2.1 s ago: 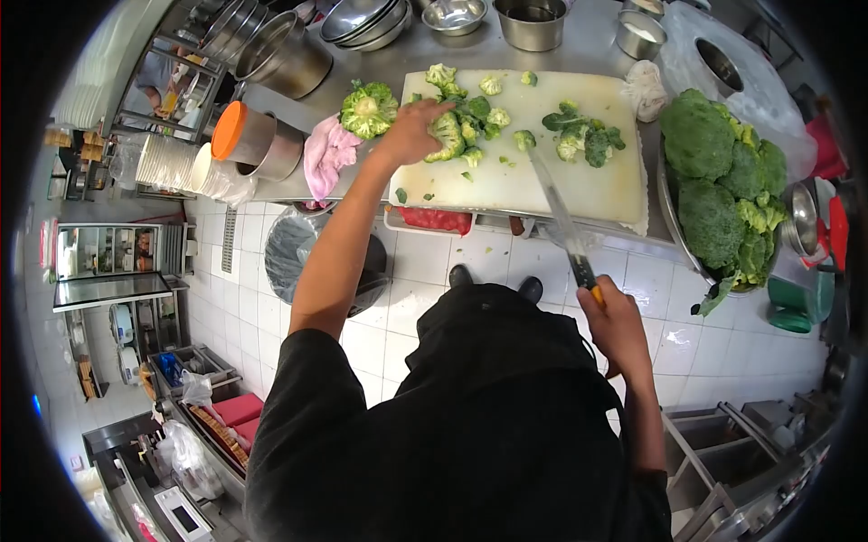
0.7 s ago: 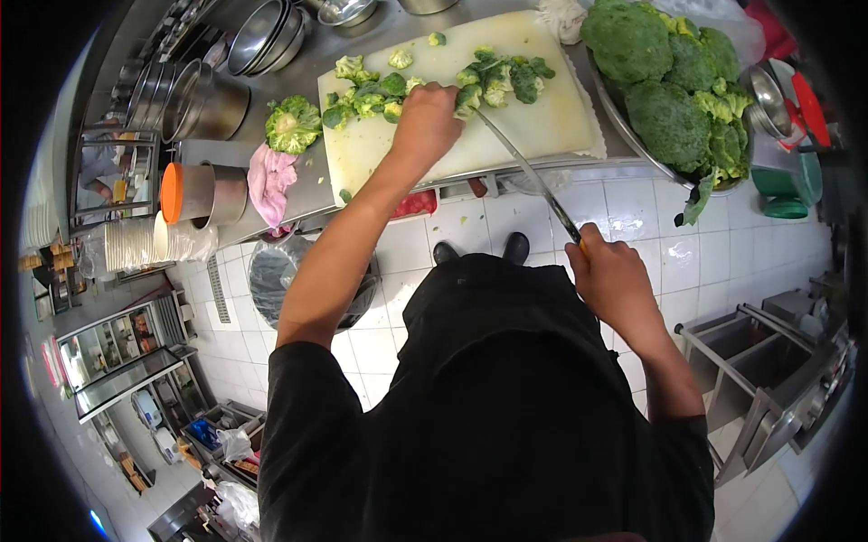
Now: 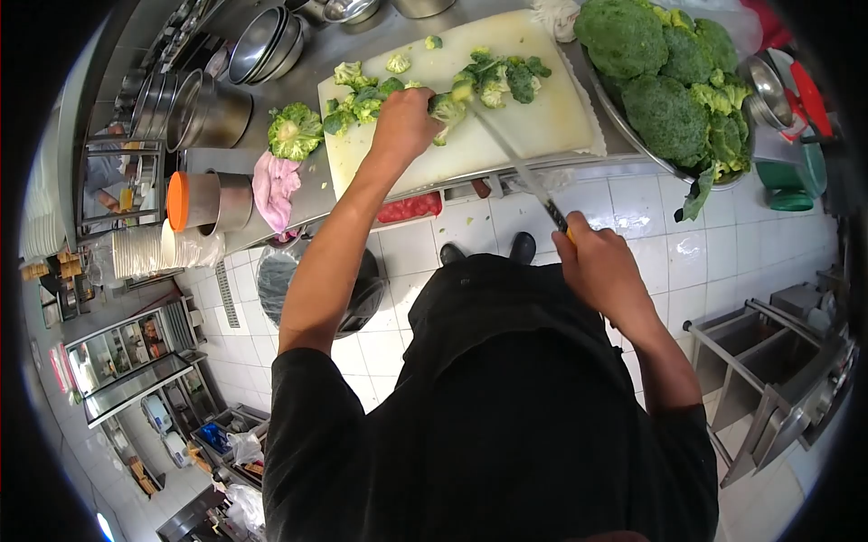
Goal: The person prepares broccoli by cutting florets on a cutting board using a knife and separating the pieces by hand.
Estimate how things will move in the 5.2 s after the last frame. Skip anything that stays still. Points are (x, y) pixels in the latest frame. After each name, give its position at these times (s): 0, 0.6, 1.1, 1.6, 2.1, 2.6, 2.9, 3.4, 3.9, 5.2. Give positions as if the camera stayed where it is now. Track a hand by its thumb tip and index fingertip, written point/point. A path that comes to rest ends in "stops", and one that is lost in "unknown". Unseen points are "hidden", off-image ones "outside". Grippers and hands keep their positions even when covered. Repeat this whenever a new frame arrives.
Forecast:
yellow-handled knife: (538, 191) (536, 203) (528, 202) (555, 177) (559, 197) (549, 205) (535, 203) (554, 188) (535, 205) (546, 170)
broccoli chunk: (448, 111) (447, 114) (450, 119) (429, 116) (459, 119) (451, 120) (457, 128) (441, 133) (443, 125) (440, 120)
left hand: (438, 126)/(433, 96) (429, 126)/(430, 105) (421, 136)/(434, 117) (418, 125)/(418, 101) (458, 133)/(450, 100) (447, 139)/(442, 116) (446, 144)/(445, 118) (432, 145)/(441, 118) (439, 141)/(431, 115) (440, 135)/(423, 96)
right hand: (562, 236)/(576, 230) (560, 248)/(574, 251) (539, 225)/(554, 235) (574, 201)/(589, 210) (593, 243)/(604, 240) (578, 243)/(591, 241) (559, 237)/(572, 234) (568, 207)/(584, 220) (569, 246)/(580, 241) (565, 189)/(577, 205)

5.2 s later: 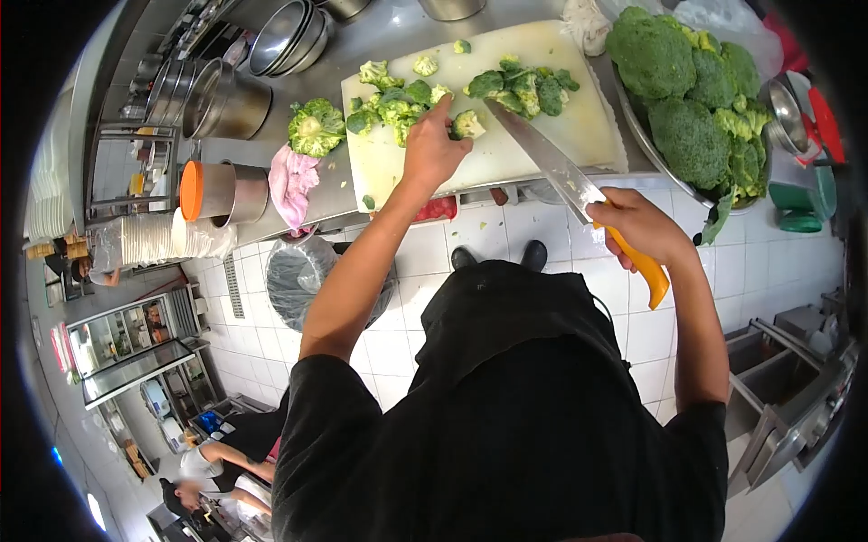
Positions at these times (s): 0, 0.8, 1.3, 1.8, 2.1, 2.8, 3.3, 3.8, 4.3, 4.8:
yellow-handled knife: (572, 186) (556, 196) (486, 220) (502, 191) (489, 202) (495, 200) (519, 211) (542, 213) (518, 212) (416, 182)
small broccoli floret: (374, 73) (374, 73) (372, 65) (374, 135) (389, 149) (409, 153) (397, 134) hidden hidden hidden
left hand: (467, 142)/(451, 101) (358, 75)/(352, 55) (375, 70)/(359, 55) (383, 147)/(368, 124) (391, 164)/(384, 141) (401, 168)/(402, 150) (390, 151)/(386, 135) (454, 93)/(452, 78) (367, 123)/(340, 104) (318, 131)/(293, 128)
right hand: (590, 206)/(600, 222) (580, 239)/(592, 252) (509, 248)/(528, 250) (533, 226)/(552, 228) (526, 238)/(545, 238) (536, 233)/(553, 229) (553, 239)/(567, 238) (570, 247)/(588, 252) (546, 245)/(566, 249) (430, 201)/(453, 201)

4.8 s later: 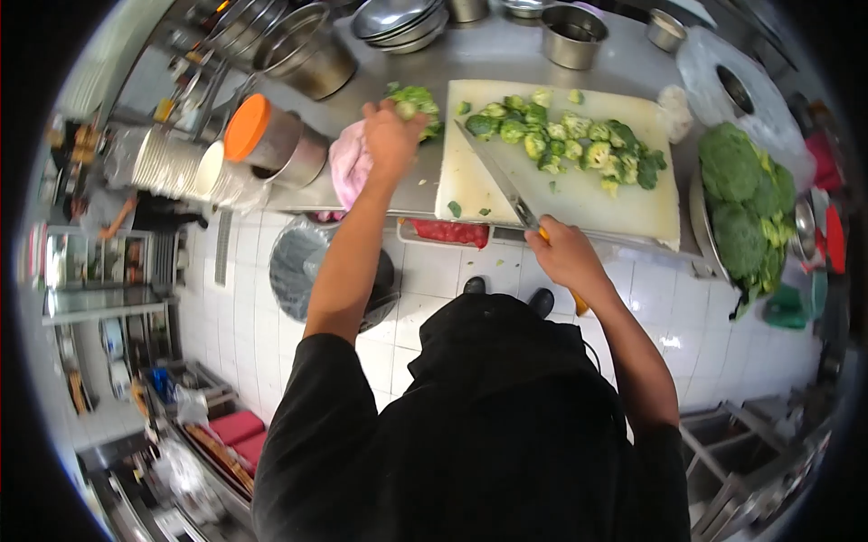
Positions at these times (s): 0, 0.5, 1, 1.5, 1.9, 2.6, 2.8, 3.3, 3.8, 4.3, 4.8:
yellow-handled knife: (518, 206) (522, 201) (523, 175) (492, 142) (493, 140) (514, 137) (548, 133) (495, 141) (503, 141) (559, 136) (493, 131)
trimmed broccoli head: (414, 111) (399, 114) (457, 163) (448, 160) (452, 151) (461, 146) (465, 147) (458, 148) (461, 148) (467, 136) (460, 137)
left hand: (418, 119)/(391, 105) (401, 112)/(388, 97) (450, 171)/(461, 143) (458, 172)/(463, 143) (463, 172)/(468, 141) (472, 173)/(476, 142) (464, 168)/(463, 138) (471, 165)/(463, 134) (472, 161)/(465, 132) (461, 160)/(467, 135) (458, 153)/(448, 122)
right hand: (529, 229)/(545, 235) (524, 228)/(535, 235) (512, 215)/(527, 218) (484, 185)/(500, 181) (487, 181)/(500, 179) (512, 169)/(525, 164) (538, 160)/(548, 159) (490, 177)/(504, 177) (499, 174)/(513, 173) (551, 166)/(563, 166) (489, 163)/(504, 164)

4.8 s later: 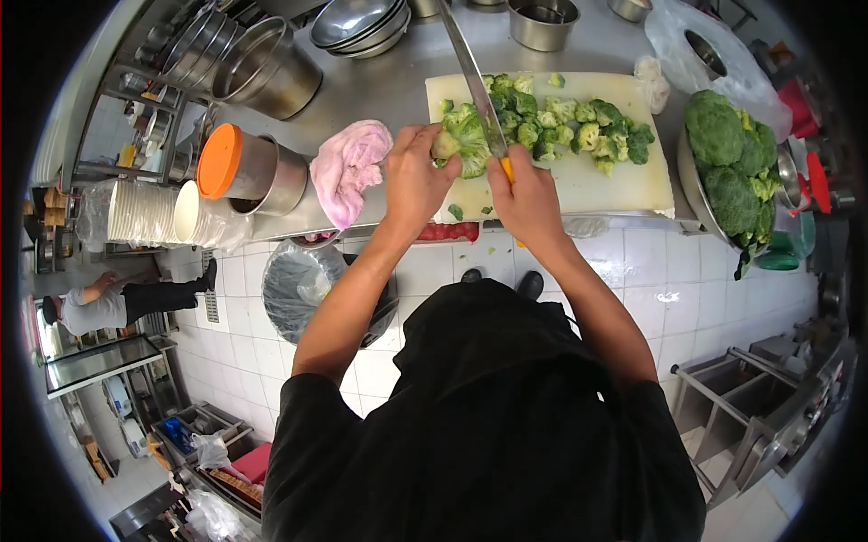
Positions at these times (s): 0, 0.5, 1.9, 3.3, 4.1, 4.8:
yellow-handled knife: (491, 129) (483, 131) (486, 141) (487, 128) (531, 133) (486, 158)
left hand: (455, 155)/(440, 125) (458, 159)/(442, 127) (441, 155)/(421, 139) (438, 169)/(436, 140) (428, 178)/(447, 156) (429, 179)/(456, 166)
right hand: (492, 163)/(506, 162) (489, 161)/(500, 154) (489, 185)/(500, 181) (494, 167)/(506, 162) (537, 170)/(547, 165) (494, 183)/(502, 177)

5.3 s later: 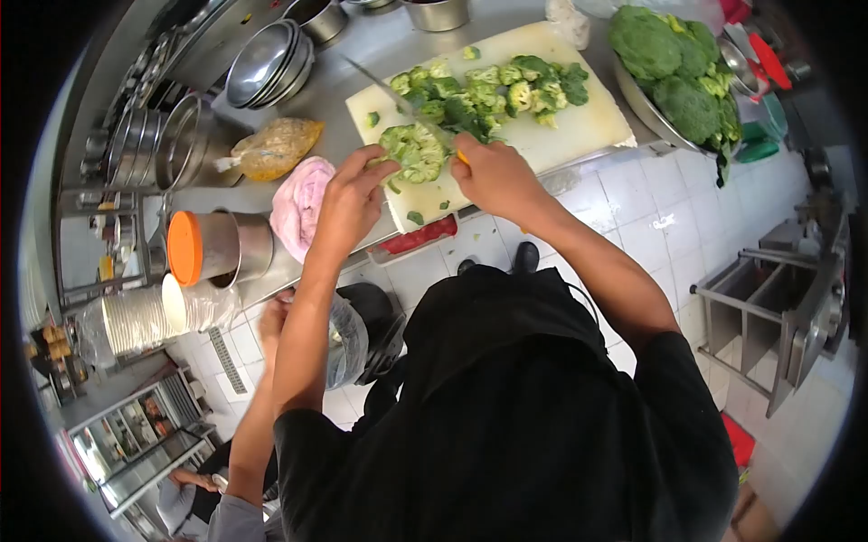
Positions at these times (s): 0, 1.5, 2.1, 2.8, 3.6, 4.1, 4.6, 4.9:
yellow-handled knife: (437, 133) (436, 151) (423, 155) (431, 156) (458, 123) (433, 164) (439, 171) (459, 147)
trimmed broccoli head: (412, 153) (390, 152) (388, 156) (390, 165) (384, 159) (394, 175) stops
left hand: (373, 185)/(396, 163) (379, 189)/(383, 167) (379, 185)/(383, 162) (390, 188)/(385, 175) (378, 188)/(368, 166) (379, 205)/(391, 180) (378, 212)/(388, 190) (381, 207)/(377, 190)
right hand: (459, 163)/(464, 151) (457, 185)/(466, 176) (438, 184)/(449, 176) (451, 190)/(461, 182) (470, 159)/(480, 153) (452, 194)/(463, 185) (460, 194)/(470, 186) (474, 177)/(484, 172)

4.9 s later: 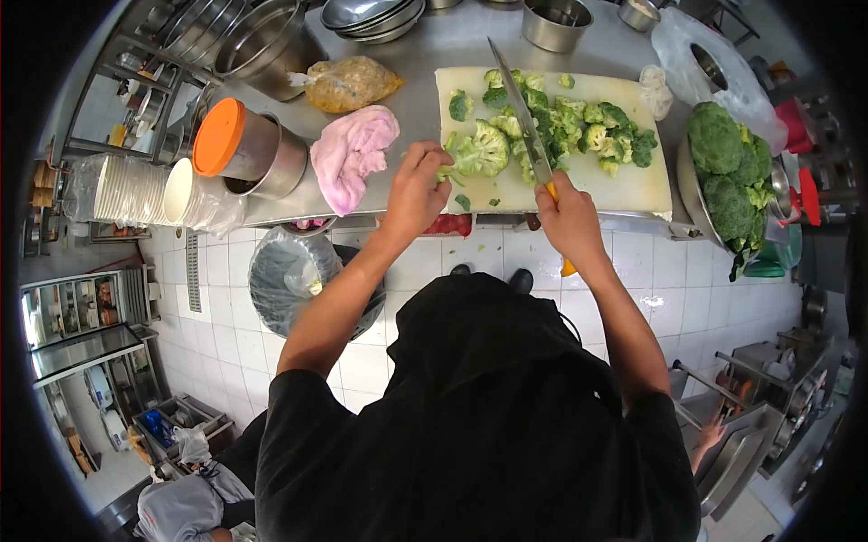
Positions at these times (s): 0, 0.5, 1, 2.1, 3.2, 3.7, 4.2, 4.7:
yellow-handled knife: (537, 156) (505, 180) (505, 175) (597, 173) (578, 260) (576, 258) (563, 247) (575, 246)
trimmed broccoli head: (476, 152) (474, 175) (468, 179) (503, 163) (485, 162) (487, 160) (491, 155) (483, 152)
left hand: (441, 178)/(448, 160) (453, 198)/(458, 188) (448, 200)/(452, 190) (363, 218)/(330, 191) (480, 177)/(474, 147) (476, 175)/(482, 147) (475, 179)/(483, 152) (460, 163)/(469, 142)
right hand: (540, 188)/(549, 188) (508, 210)/(520, 211) (506, 211)/(516, 210) (589, 208)/(589, 220) (603, 303)/(613, 302) (600, 303)/(610, 301) (590, 295)/(600, 291) (587, 262)/(592, 276)

